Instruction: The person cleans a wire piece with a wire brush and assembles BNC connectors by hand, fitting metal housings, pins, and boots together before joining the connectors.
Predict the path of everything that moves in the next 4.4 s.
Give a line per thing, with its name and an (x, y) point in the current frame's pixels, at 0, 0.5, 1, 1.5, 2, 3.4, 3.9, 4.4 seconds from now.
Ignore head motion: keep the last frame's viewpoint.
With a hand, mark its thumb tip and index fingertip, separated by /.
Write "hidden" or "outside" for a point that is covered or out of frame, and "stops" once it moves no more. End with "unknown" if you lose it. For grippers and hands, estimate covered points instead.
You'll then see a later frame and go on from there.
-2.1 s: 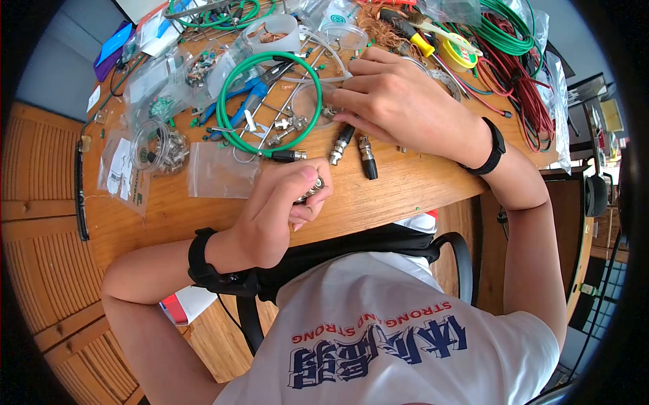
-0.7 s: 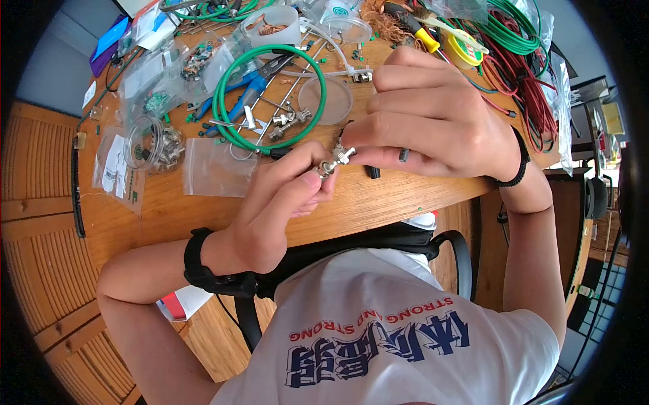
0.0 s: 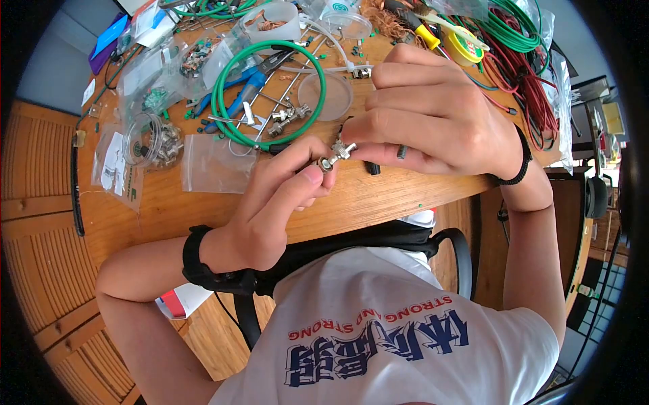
BNC connector with black boot: (323, 164) (308, 165) (305, 168) (295, 168) (290, 165) (294, 163) (300, 173) (301, 170)
silver BNC metal housing: (343, 152) (342, 154) (344, 162) (344, 152) (339, 149) (336, 147) (338, 160) (322, 171)
small black-handled screwdriver: (402, 152) (402, 155) (400, 163) (374, 116) (375, 140) (364, 127) (357, 138) (357, 139)
left hand: (313, 169)/(322, 183) (329, 177)/(327, 182) (333, 170)/(333, 182) (334, 166)/(339, 163) (327, 160)/(330, 154) (332, 166)/(321, 164) (332, 175)/(331, 174) (327, 182)/(339, 183)
right hand: (361, 161)/(358, 134) (360, 163)/(357, 137) (357, 169)/(356, 143) (380, 128)/(359, 114) (376, 176)/(365, 132) (365, 152)/(357, 122) (360, 165)/(353, 141) (361, 158)/(346, 134)

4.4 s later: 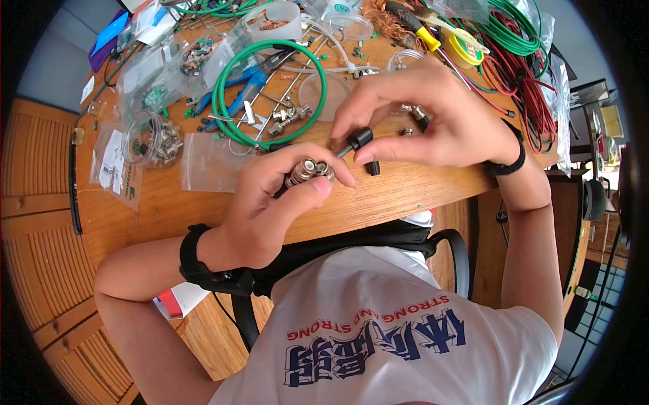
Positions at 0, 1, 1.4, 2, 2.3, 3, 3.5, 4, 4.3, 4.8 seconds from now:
BNC connector with black boot: (303, 170) (301, 158) stops
left hand: (329, 182)/(341, 183) (319, 152)/(340, 169) (318, 145)/(338, 193) (321, 147)/(342, 186) (318, 145)/(346, 173) (317, 148)/(347, 170) (320, 150)/(348, 169) (319, 149)/(348, 169) (320, 149)/(350, 168) (324, 149)/(346, 177)
right hand: (363, 158)/(348, 135) (366, 183)/(357, 149) (355, 169)/(351, 141) (355, 171)/(352, 143) (357, 165)/(354, 138) stops

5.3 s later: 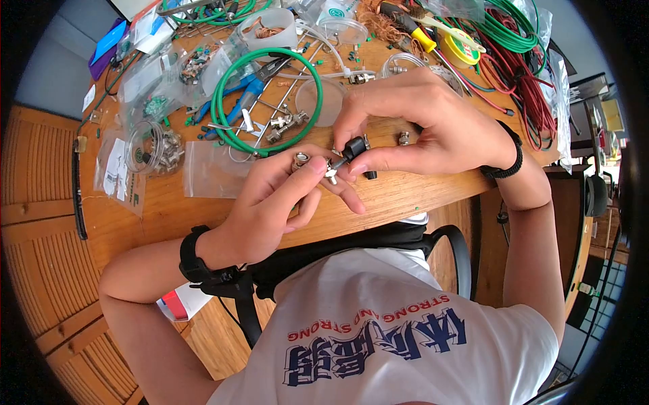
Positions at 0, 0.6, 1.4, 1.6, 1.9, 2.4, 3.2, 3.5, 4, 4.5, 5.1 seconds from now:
silver BNC metal housing: (331, 173) (330, 173) (330, 171) (330, 171) (331, 171) (332, 170) (331, 170) (331, 169) (329, 166) (322, 154) (322, 158)
small black-handled screwdriver: (353, 149) (355, 147) (356, 113) (358, 74) (360, 68) (358, 71) (359, 72) (359, 74) (362, 63) (422, 36) (444, 35)
right hand: (356, 170)/(353, 143) (356, 171)/(355, 141) (356, 134)/(358, 107) (358, 95)/(362, 71) (362, 83)/(367, 61) (362, 84)/(367, 63) (364, 86)/(369, 64) (365, 88)/(366, 63) (369, 74)/(371, 54) (422, 51)/(418, 27) (443, 44)/(449, 24)

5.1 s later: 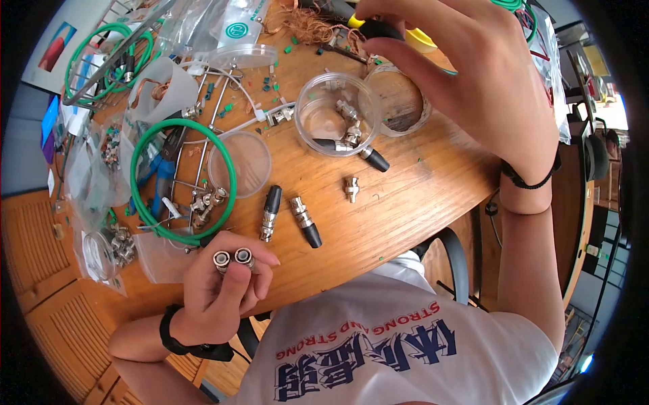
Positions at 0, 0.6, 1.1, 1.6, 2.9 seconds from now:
BNC connector with black boot: (222, 260) (223, 260) (214, 270) (216, 275) (226, 284)
silver BNC metal housing: (243, 257) (244, 256) (234, 270) (232, 272) (241, 277)
small black-handled screwdriver: (379, 30) (390, 36) hidden hidden (421, 201)
left hand: (233, 267)/(267, 258) (233, 263)/(267, 258) (226, 269)/(252, 268) (233, 276)/(242, 281) (261, 278)/(282, 271)
right hand: (380, 47)/(385, 9) (416, 41)/(419, 36) (394, 41)/(406, 42) (389, 55)/(383, 47) (329, 214)/(334, 199)

